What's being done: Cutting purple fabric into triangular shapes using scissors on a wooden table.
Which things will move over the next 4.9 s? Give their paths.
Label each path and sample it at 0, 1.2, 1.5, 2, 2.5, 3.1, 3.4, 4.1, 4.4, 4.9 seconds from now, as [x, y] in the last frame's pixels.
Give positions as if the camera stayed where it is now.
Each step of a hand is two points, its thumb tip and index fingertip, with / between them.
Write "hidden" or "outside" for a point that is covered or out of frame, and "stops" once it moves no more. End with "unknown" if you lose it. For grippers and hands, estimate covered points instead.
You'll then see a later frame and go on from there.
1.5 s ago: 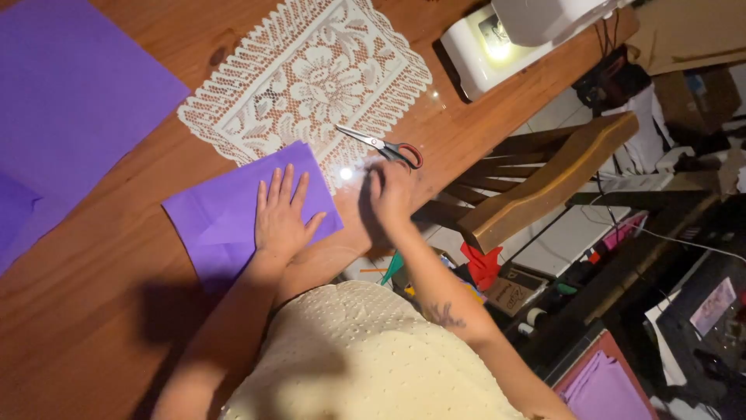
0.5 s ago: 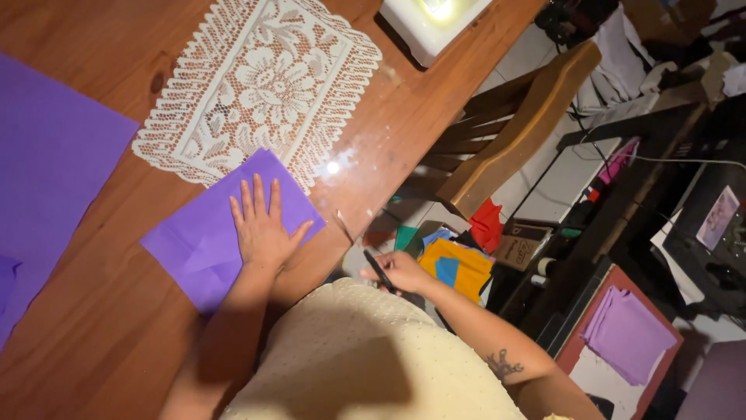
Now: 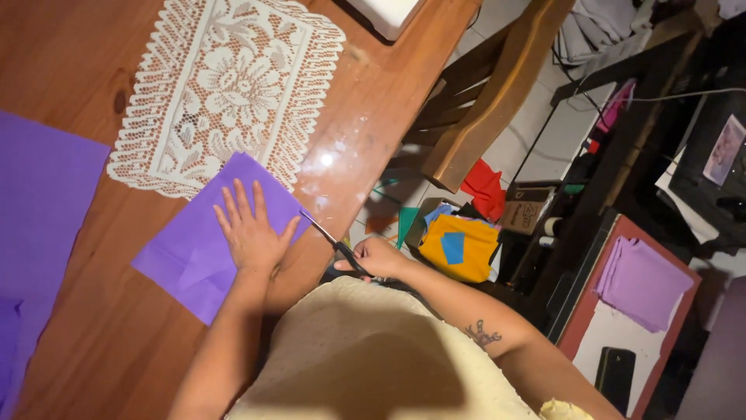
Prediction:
black and red handled scissors: [336, 243] [332, 238] [329, 238] [339, 250] [338, 252] [331, 246] [333, 248] [321, 239] [320, 238] [314, 233]
folded purple fabric piece: [221, 237] [225, 235] [225, 236] [234, 243] [238, 250] [243, 256] stops
left hand: [299, 219]/[257, 183] [299, 218]/[260, 183] [292, 217]/[262, 184] [298, 227]/[272, 195] [299, 233]/[272, 202] [301, 240]/[278, 209] stops
right hand: [343, 265]/[359, 271] [337, 258]/[351, 266] [328, 262]/[351, 262] [341, 270]/[354, 281] [341, 273]/[353, 282] [330, 270]/[349, 277] [338, 269]/[348, 281] [319, 258]/[335, 267] [321, 257]/[335, 266] [317, 251]/[323, 263]

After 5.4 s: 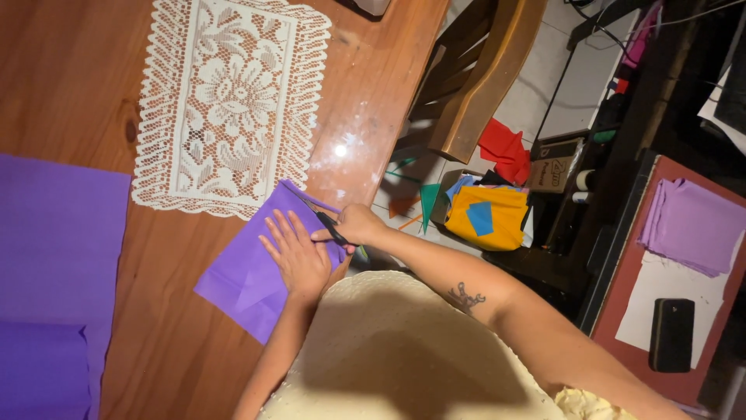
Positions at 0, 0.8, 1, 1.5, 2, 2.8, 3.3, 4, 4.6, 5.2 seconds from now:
black and red handled scissors: [323, 218] [331, 209] [387, 210] [312, 243] [308, 267] [380, 237] [372, 238] [363, 237] [351, 237] [332, 237]
folded purple fabric piece: [272, 260] [273, 261] [269, 260] [248, 246] [246, 252] [245, 251] [245, 251] [245, 246] stops
thin purple fabric strip: [315, 199] [321, 186] [381, 169] hidden hidden hidden hidden hidden hidden hidden
left hand: [320, 241]/[291, 212] [322, 238]/[293, 212] [322, 243]/[297, 213] [309, 273]/[315, 239] [275, 249]/[257, 241] [291, 244]/[251, 235] stops
right hand: [328, 234]/[339, 245] [333, 225]/[337, 232] [374, 224]/[389, 241] [335, 236]/[330, 225] [337, 259]/[332, 248] [390, 259]/[404, 249] [381, 259]/[397, 250] [375, 256]/[394, 248] [373, 250]/[386, 253] [345, 251]/[364, 255]

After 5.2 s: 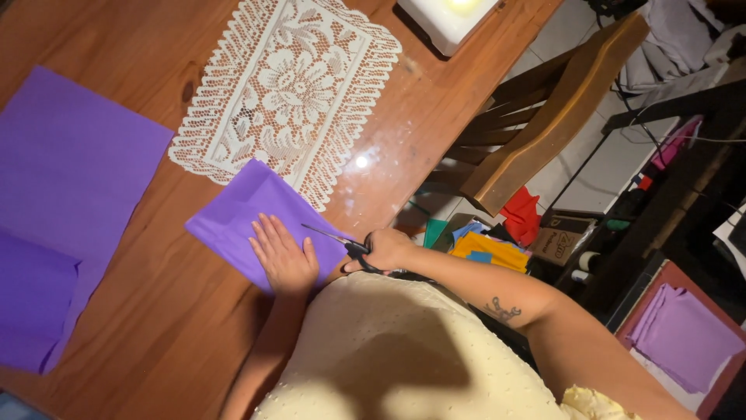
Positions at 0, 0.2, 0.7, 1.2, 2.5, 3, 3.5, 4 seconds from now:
black and red handled scissors: [347, 244] [350, 244] [338, 240] [318, 232] [286, 219] [278, 215] [268, 212] [294, 197]
wide purple fabric offcut: hidden hidden hidden hidden hidden hidden [264, 184] [296, 174]
right hand: [355, 261]/[371, 271] [360, 262]/[373, 269] [349, 259]/[362, 263] [327, 258]/[343, 264] [297, 237]/[316, 242] [291, 228]/[306, 233] [279, 223]/[296, 222] [296, 213]/[304, 221]

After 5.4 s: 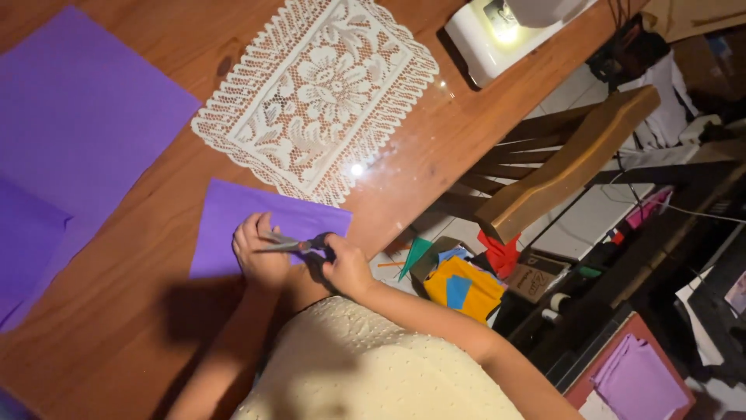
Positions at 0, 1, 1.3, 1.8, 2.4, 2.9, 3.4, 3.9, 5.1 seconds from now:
black and red handled scissors: [302, 246] [367, 271] [364, 270] [357, 267] [350, 262] [339, 260] [325, 253] [314, 251] [284, 236]
folded purple fabric piece: [259, 228] [273, 230] [271, 230] [269, 230] [269, 229] [270, 231] [266, 232] [265, 233] [243, 241]
left hand: [278, 231]/[272, 216] [278, 227]/[255, 204] [279, 225]/[252, 203] [278, 226]/[251, 202] [278, 227]/[250, 203] [278, 228]/[250, 203] [277, 228]/[248, 205] stops
right hand: [325, 263]/[322, 247] [366, 297]/[382, 292] [365, 296]/[383, 293] [361, 289]/[376, 290] [351, 289]/[373, 290] [330, 284]/[356, 288] [317, 279]/[342, 282] [309, 272]/[328, 284] [290, 254]/[310, 261]

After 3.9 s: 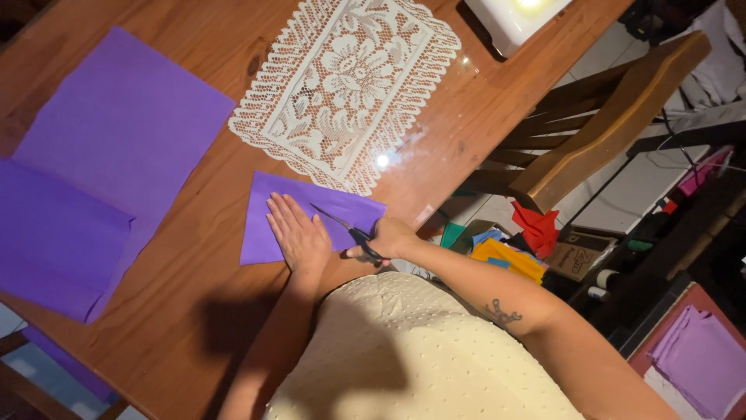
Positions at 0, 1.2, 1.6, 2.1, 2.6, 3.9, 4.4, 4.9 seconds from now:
black and red handled scissors: [353, 231] [324, 218] [314, 211] [306, 204] [302, 196] [408, 126] stops
folded purple fabric piece: [305, 219] [286, 228] [283, 227] [282, 225] [281, 225] [272, 229] stops
purple fabric triangle: hidden [329, 194] [329, 194] [329, 194] [329, 194] [466, 161] [590, 224] [623, 379]
left hand: [315, 217]/[286, 196] [315, 218]/[285, 196] [313, 221]/[285, 196] [317, 217]/[285, 196] [314, 223]/[287, 195] [372, 187]/[386, 168] [382, 204]/[405, 213] [359, 234]/[374, 206]
right hand: [350, 253]/[368, 264] [330, 237]/[349, 244] [322, 226]/[339, 235] [310, 219]/[327, 228] [307, 212]/[322, 213] [398, 190]/[397, 166] [406, 184]/[413, 135] [407, 214]/[406, 227]

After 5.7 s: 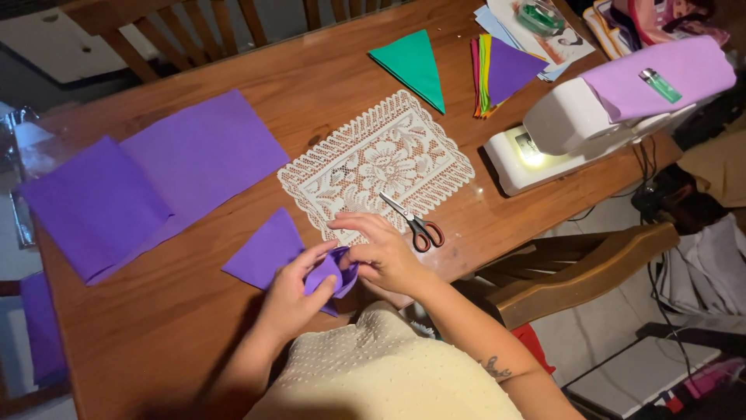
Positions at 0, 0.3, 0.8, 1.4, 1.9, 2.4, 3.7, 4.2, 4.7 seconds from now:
folded purple fabric piece: [267, 253] [267, 253] [267, 253] [267, 253] [267, 253] [267, 253] [270, 257] [358, 99] [361, 61]
purple fabric triangle: [331, 274] [312, 285] [358, 255] [280, 234] [231, 192] [240, 256] [255, 224] [357, 57] [340, 4]
left hand: [334, 280]/[337, 242] [332, 288]/[332, 241] [324, 292]/[325, 282] [305, 257]/[306, 268] [197, 238]/[202, 225] [223, 284]/[208, 275] [284, 254]/[280, 225] unknown
right hand: [342, 274]/[345, 268] [338, 275]/[342, 268] [386, 215]/[394, 222] [317, 235]/[317, 228] [301, 183]/[303, 184] [287, 254]/[299, 256] [294, 257]/[300, 256] [378, 104]/[384, 107] [360, 79]/[372, 67]

